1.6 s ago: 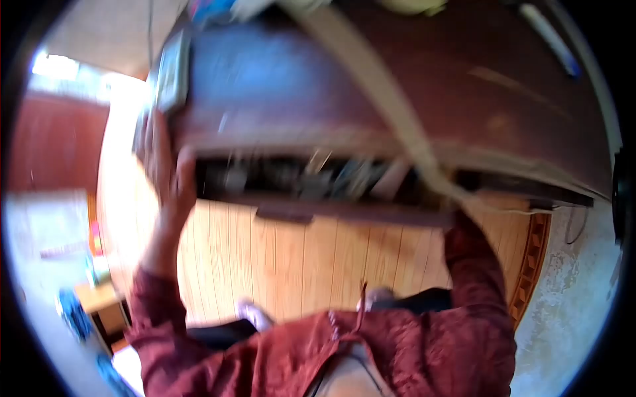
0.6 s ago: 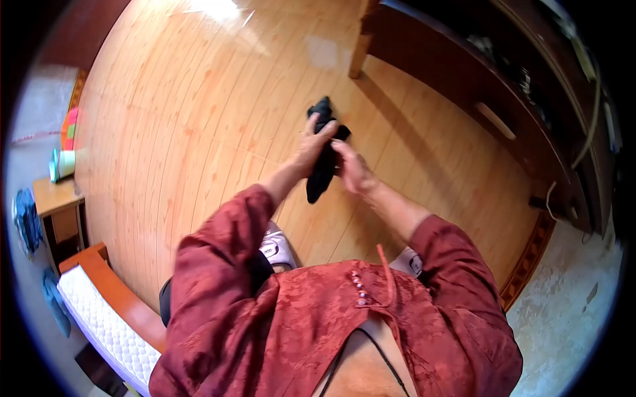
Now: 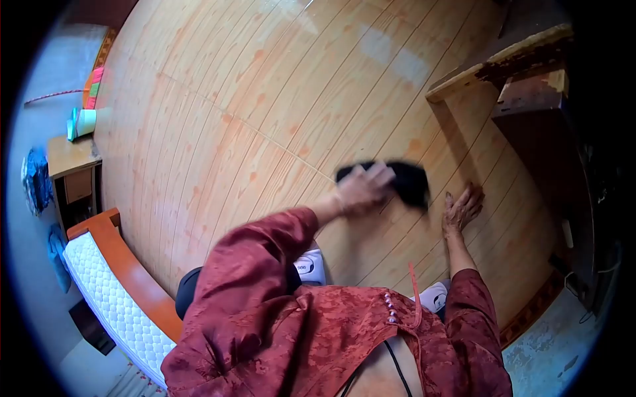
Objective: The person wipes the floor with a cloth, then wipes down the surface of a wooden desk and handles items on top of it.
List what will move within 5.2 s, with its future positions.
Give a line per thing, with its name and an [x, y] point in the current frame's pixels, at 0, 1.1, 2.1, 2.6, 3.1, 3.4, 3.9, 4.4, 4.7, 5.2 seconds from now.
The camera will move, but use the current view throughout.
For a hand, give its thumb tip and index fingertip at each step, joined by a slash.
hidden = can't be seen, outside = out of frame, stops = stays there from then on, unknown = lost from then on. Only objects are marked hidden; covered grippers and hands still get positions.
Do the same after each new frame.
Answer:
black cloth: [390, 183] [310, 124] [242, 125] [304, 65] [376, 64] [328, 44] [418, 189] hidden hidden hidden
left hand: [376, 199]/[387, 190] [291, 143]/[300, 130] [245, 145]/[248, 135] [315, 89]/[317, 66] [385, 82]/[395, 75] [349, 35]/[344, 26] [424, 158]/[422, 134] [512, 316]/[568, 235] unknown
right hand: [449, 193]/[472, 183] [447, 191]/[471, 180] [448, 192]/[471, 181] [448, 192]/[472, 184] [447, 190]/[472, 182] [449, 191]/[473, 183] [451, 182]/[414, 165] unknown

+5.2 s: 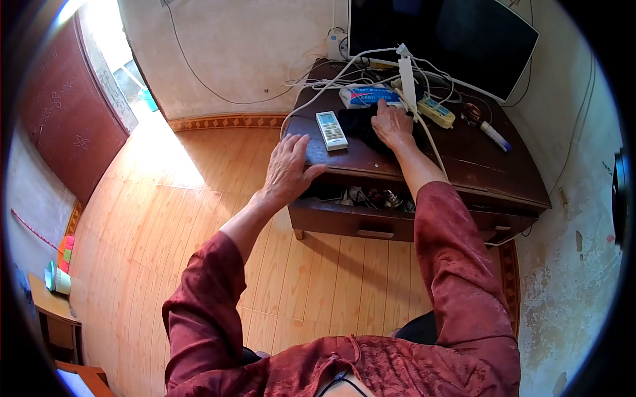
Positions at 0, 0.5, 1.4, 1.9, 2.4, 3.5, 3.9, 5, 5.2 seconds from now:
black cloth: [373, 129] [374, 148] [324, 116] [367, 184] [498, 167] [503, 153] [468, 127] [473, 104] [481, 108]
white remote control: [331, 130] [332, 124] [277, 132] [324, 128] [344, 129] stops
white and blue tube: [496, 137] [496, 137] [496, 137] [496, 137] [496, 137] [496, 137] [471, 100] [452, 109] [452, 109]
small copper-colored jar: [472, 113] [472, 113] [472, 113] [472, 113] [472, 113] [472, 113] [454, 102] [436, 98] [436, 98]
left hand: [322, 166]/[306, 135] [347, 141]/[317, 110] [271, 140]/[259, 127] [325, 145]/[306, 114] [343, 142]/[332, 112] [344, 142]/[334, 113] stops
right hand: [375, 117]/[382, 112] [390, 175]/[382, 151] [326, 109]/[324, 102] [386, 189]/[378, 166] [494, 172]/[499, 157] [515, 150]/[516, 141] [470, 119]/[472, 111] [466, 101]/[467, 96] [486, 108]/[488, 103]

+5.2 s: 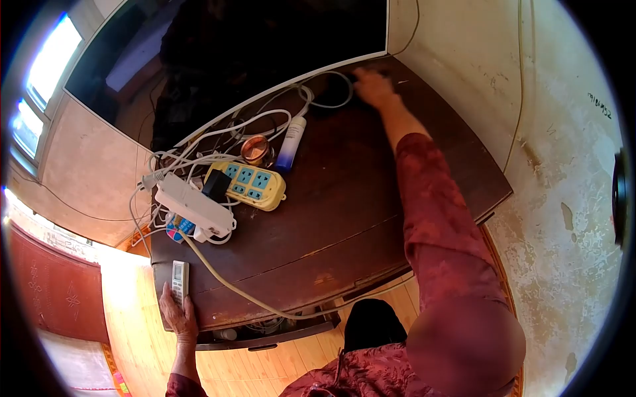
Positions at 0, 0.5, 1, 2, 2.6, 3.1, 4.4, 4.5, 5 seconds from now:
black cloth: [348, 89] [461, 141] [293, 226] [257, 291] [392, 107] [344, 94] [323, 183] [325, 216] [409, 193]
white remote control: [180, 283] [180, 282] [179, 281] [180, 282] [180, 283] [179, 282] [179, 283] [189, 280] [243, 262]
left hand: [184, 299]/[165, 284] [183, 297]/[166, 283] [184, 298]/[165, 284] [184, 298]/[165, 285] [183, 299]/[163, 284] [183, 300]/[165, 284] [187, 299]/[166, 286] [197, 296]/[174, 283] [260, 292]/[223, 262]
right hand: [354, 85]/[357, 74] [475, 150]/[477, 133] [326, 228]/[312, 209] [286, 312]/[269, 294] [395, 109]/[402, 102] [362, 92]/[360, 82] [333, 188]/[314, 171] [348, 230]/[323, 215] [436, 191]/[428, 169]

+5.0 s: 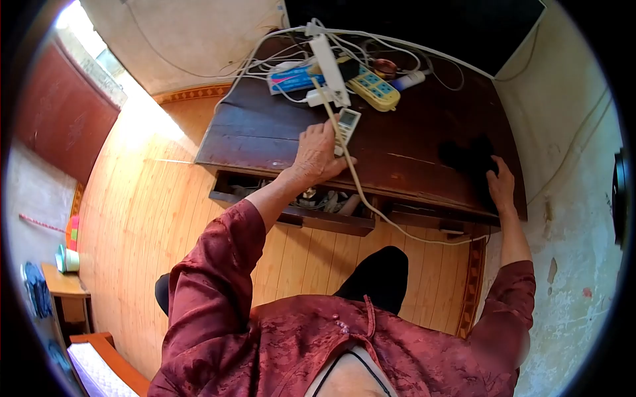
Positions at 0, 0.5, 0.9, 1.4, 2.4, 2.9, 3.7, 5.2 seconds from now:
black cloth: [472, 165] [262, 171] [254, 149] [254, 87] [265, 130] [243, 114] [212, 140] [225, 34]
left hand: [346, 159]/[334, 118] [237, 145]/[279, 132] [261, 161]/[257, 128] [272, 78]/[267, 71] [262, 148]/[268, 121] [233, 127]/[244, 100] [206, 143]/[206, 134] [127, 273]/[136, 284]
right hand: [490, 173]/[491, 158] [283, 198]/[275, 140] [425, 147]/[438, 133] [416, 148]/[433, 133] [417, 148]/[431, 133] [420, 150]/[431, 133] [246, 117]/[270, 102] [233, 35]/[230, 29]

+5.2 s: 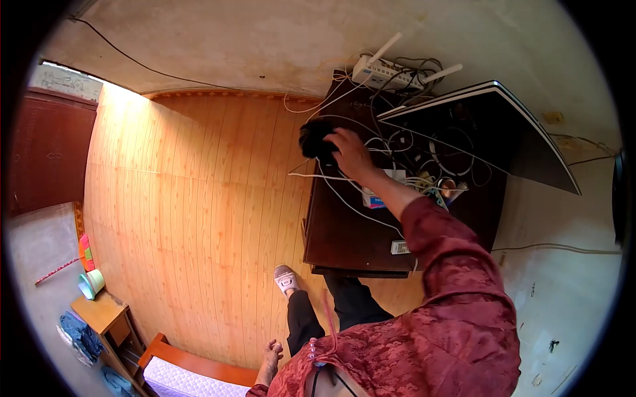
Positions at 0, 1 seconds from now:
black cloth: [320, 141] [350, 167]
left hand: [279, 342]/[275, 339] [292, 368]/[290, 364]
right hand: [334, 152]/[329, 138] [356, 160]/[361, 152]

